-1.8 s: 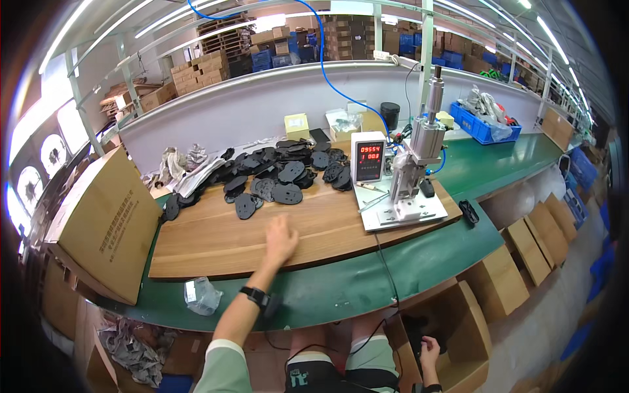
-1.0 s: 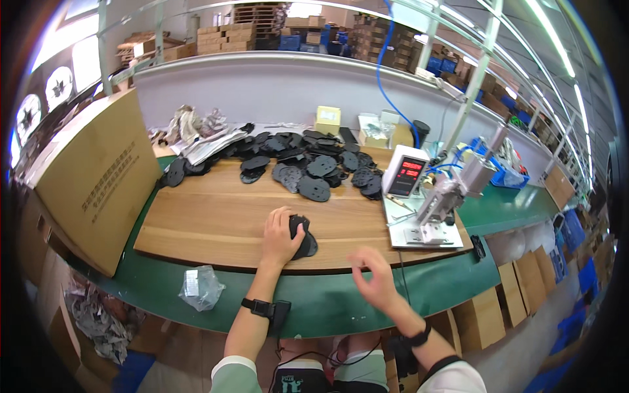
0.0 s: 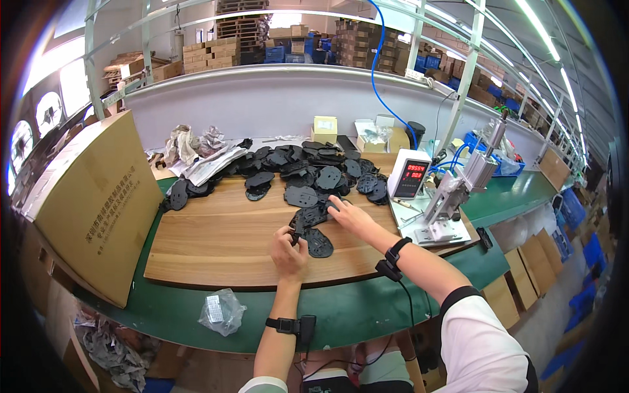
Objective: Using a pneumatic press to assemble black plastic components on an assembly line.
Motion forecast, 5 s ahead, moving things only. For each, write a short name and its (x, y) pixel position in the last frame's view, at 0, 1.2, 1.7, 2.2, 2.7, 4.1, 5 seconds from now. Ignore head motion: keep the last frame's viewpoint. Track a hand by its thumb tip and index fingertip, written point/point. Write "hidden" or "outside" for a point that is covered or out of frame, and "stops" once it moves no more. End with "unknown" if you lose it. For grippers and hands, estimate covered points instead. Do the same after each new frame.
black oval plastic plate: hidden (359, 250) (339, 262) (429, 278) (442, 229) stops
black oval plastic plate: (296, 234) (277, 232) (281, 230) (309, 238) (364, 257) (367, 255) (483, 292)
left hand: (299, 238)/(291, 239) (288, 233)/(280, 225) (288, 233)/(276, 226) (307, 238)/(304, 224) (343, 271)/(358, 255) (351, 272)/(361, 247) unknown
right hand: (341, 219)/(331, 210) (364, 252)/(379, 237) (344, 280)/(347, 261) (437, 287)/(442, 278) (448, 242)/(445, 233) (445, 244)/(444, 232) (441, 241)/(440, 231)

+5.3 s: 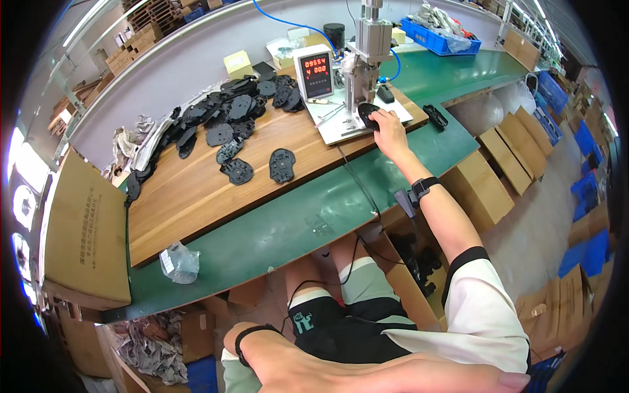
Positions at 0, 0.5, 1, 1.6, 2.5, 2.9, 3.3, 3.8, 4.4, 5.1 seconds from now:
black oval plastic plate: (370, 116) (370, 117) (385, 121) (434, 279) hidden hidden hidden hidden hidden hidden
black oval plastic plate: (282, 165) (283, 163) (315, 159) (368, 117) (371, 115) (372, 119) (372, 119) (370, 118) (407, 156) (422, 280)
black oval plastic plate: (238, 171) (238, 171) (238, 171) (238, 171) (238, 171) (238, 171) (240, 173) (269, 187) (368, 126) (371, 115)
right hand: (378, 130)/(373, 119) (376, 134)/(371, 120) (392, 134)/(389, 119) (432, 282)/(434, 275) (392, 146)/(391, 122) (384, 131)/(379, 118) (383, 129)/(377, 118) (381, 128)/(374, 117) (412, 169)/(415, 156) (417, 286)/(421, 283)

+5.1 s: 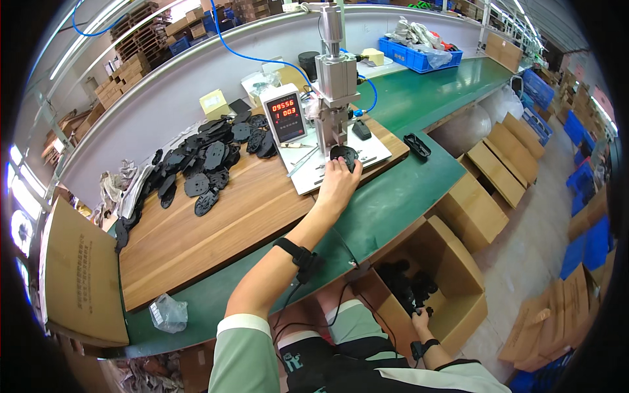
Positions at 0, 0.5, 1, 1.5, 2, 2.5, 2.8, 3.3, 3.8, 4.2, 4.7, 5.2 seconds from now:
black oval plastic plate: (343, 158) (343, 160) (345, 162) (346, 159) (343, 161) (367, 180) (430, 279) (412, 301) hidden hidden hidden hidden
black oval plastic plate: (205, 203) (205, 203) (205, 203) (226, 206) (233, 203) (329, 177) (342, 158) (346, 157) (345, 155) (344, 165) (346, 161) (341, 160)
black oval plastic plate: hidden hidden (219, 180) (219, 180) (219, 180) (219, 180) (219, 180) (219, 180) (219, 180) (219, 180) (230, 186) (266, 216)
left hand: (343, 177)/(350, 158) (342, 172)/(344, 156) (317, 184)/(313, 155) (242, 215)/(225, 201) (235, 216)/(231, 203) (322, 202)/(333, 182) (338, 178)/(349, 161) (346, 177)/(354, 157) (348, 173)/(349, 152) (346, 178)/(347, 146) (255, 197)/(236, 177) (273, 240)/(275, 220)
right hand: (413, 313)/(417, 309) (379, 220)/(379, 199) (357, 173)/(350, 158) (359, 175)/(349, 161) (357, 174)/(346, 161) (377, 194)/(371, 179) (431, 289)/(432, 276) (406, 307)/(407, 309) (363, 188)/(360, 162) (359, 173)/(352, 159) (361, 173)/(353, 161) (356, 172)/(346, 162)

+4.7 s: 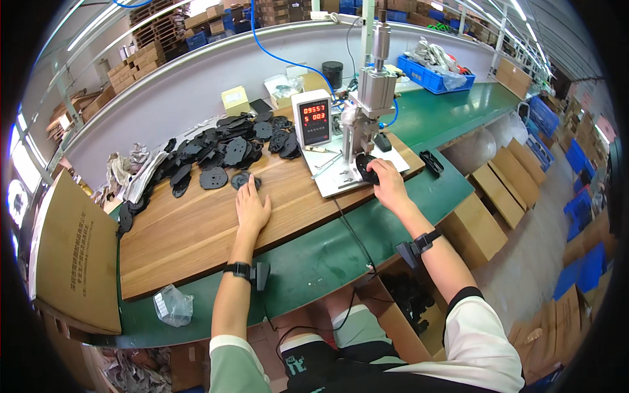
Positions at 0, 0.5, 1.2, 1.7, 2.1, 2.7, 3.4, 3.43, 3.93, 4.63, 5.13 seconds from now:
black oval plastic plate: (368, 168) (364, 167) (412, 294) (410, 306) hidden hidden hidden hidden hidden hidden hidden
black oval plastic plate: (245, 182) (284, 215) (362, 166) (371, 165) (364, 162) (368, 168) (362, 167) (365, 167) (363, 167) (401, 180) (409, 312)
black oval plastic plate: (213, 178) (213, 178) (213, 178) (213, 178) (213, 178) (213, 178) (225, 180) (229, 179) (215, 177) (223, 186) (239, 196)
left hand: (267, 196)/(250, 174) (286, 240)/(290, 221) (361, 185)/(367, 167) (370, 186)/(378, 164) (364, 184)/(369, 153) (265, 177)/(260, 153) (226, 193)/(214, 188) (227, 193)/(216, 188) (219, 193)/(211, 189) (219, 201)/(215, 182) (236, 211)/(232, 193)
right hand: (377, 181)/(371, 170) (372, 180)/(365, 169) (411, 300)/(413, 292) (405, 314)/(407, 309) (386, 202)/(386, 180) (376, 181)/(371, 170) (373, 183)/(369, 174) (374, 183)/(370, 174) (374, 182)/(368, 173) (406, 195)/(405, 183) (402, 316)/(405, 312)

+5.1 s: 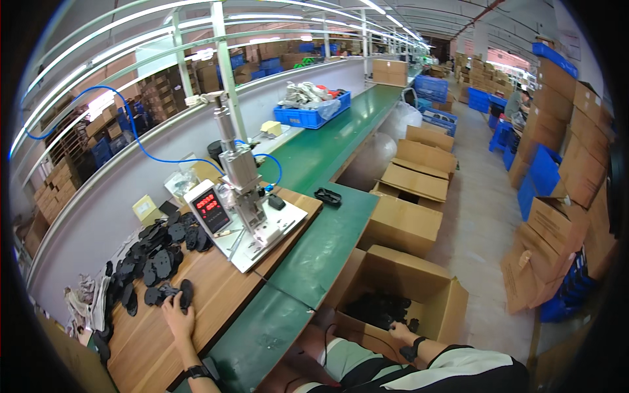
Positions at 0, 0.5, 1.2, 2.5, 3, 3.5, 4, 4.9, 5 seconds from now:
black oval plastic plate: (186, 295) (208, 310) (223, 312) (270, 231) stops
black oval plastic plate: (168, 293) (184, 306) (192, 308) (193, 306) (185, 307) (184, 304) (184, 306) (206, 291) (211, 288)
left hand: (190, 308)/(180, 294) (219, 326)/(199, 307) (208, 314)/(195, 305) (207, 312)/(198, 306) (190, 314)/(183, 306) (186, 313)/(182, 303) (187, 313)/(183, 300) (205, 302)/(198, 290) (212, 299)/(206, 287)
right hand: (388, 329)/(389, 325) (307, 337)/(300, 334) (243, 315)/(234, 311) (288, 236)/(275, 230) (279, 240)/(269, 235) (275, 241)/(265, 235) stops

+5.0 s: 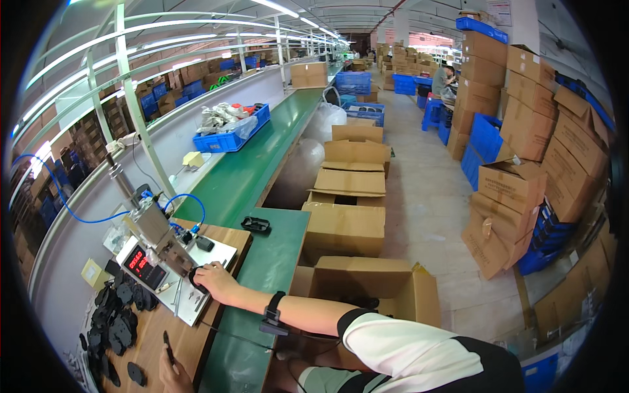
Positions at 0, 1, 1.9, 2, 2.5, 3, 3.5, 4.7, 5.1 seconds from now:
black oval plastic plate: (199, 279) (388, 328) hidden hidden hidden hidden hidden hidden hidden
black oval plastic plate: (168, 348) (203, 276) (203, 275) (200, 276) (205, 278) (206, 275) (204, 277) (370, 315) (381, 325)
black oval plastic plate: (137, 373) (137, 373) (137, 373) (137, 373) (137, 373) (145, 372) (158, 378) (201, 279) (200, 275)
left hand: (174, 358)/(163, 348) (214, 288)/(212, 272) (211, 286)/(204, 264) (212, 288)/(201, 266) (204, 305)/(185, 284) (152, 375)/(138, 370) (166, 385)/(155, 378) (213, 291)/(211, 274) (213, 284)/(210, 273)
right hand: (206, 285)/(199, 285) (391, 334)/(388, 329) (249, 299)/(231, 282) (231, 291)/(211, 273) (222, 283)/(208, 277) (223, 280)/(209, 275) (221, 282)/(208, 278) (374, 317)/(369, 310) (381, 330)/(380, 325)

